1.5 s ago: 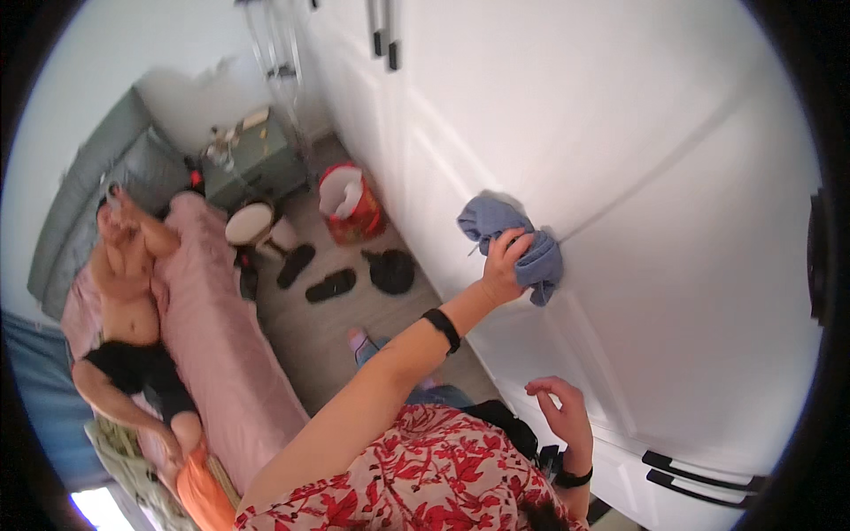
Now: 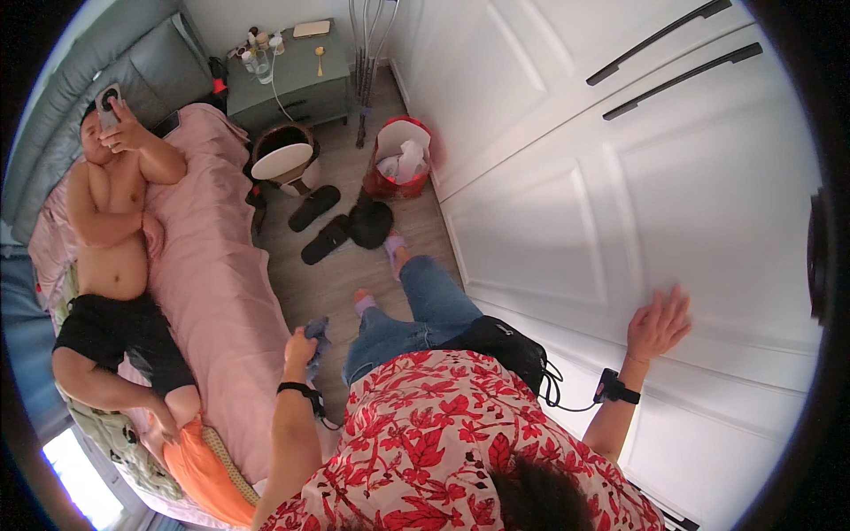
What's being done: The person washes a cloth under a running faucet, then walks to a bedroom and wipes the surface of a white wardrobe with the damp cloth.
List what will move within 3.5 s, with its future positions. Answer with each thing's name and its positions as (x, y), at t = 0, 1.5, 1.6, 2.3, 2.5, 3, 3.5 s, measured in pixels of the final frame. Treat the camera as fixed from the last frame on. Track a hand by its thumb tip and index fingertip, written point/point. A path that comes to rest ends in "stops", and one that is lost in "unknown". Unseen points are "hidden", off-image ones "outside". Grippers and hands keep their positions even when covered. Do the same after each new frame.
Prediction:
blue cloth: (316, 342) (355, 252) (351, 251) (405, 168) (504, 129) (522, 156) (586, 204)
left hand: (315, 341)/(304, 329) (352, 255)/(341, 242) (349, 252)/(338, 240) (404, 165)/(389, 153) (495, 138)/(485, 119) (521, 157)/(522, 149) (601, 243)/(583, 198)
right hand: (658, 307)/(660, 289) (645, 323)/(642, 306) (644, 326)/(642, 308) (660, 311)/(654, 305) (670, 304)/(661, 292) (675, 280)/(675, 272) (681, 276)/(678, 265)

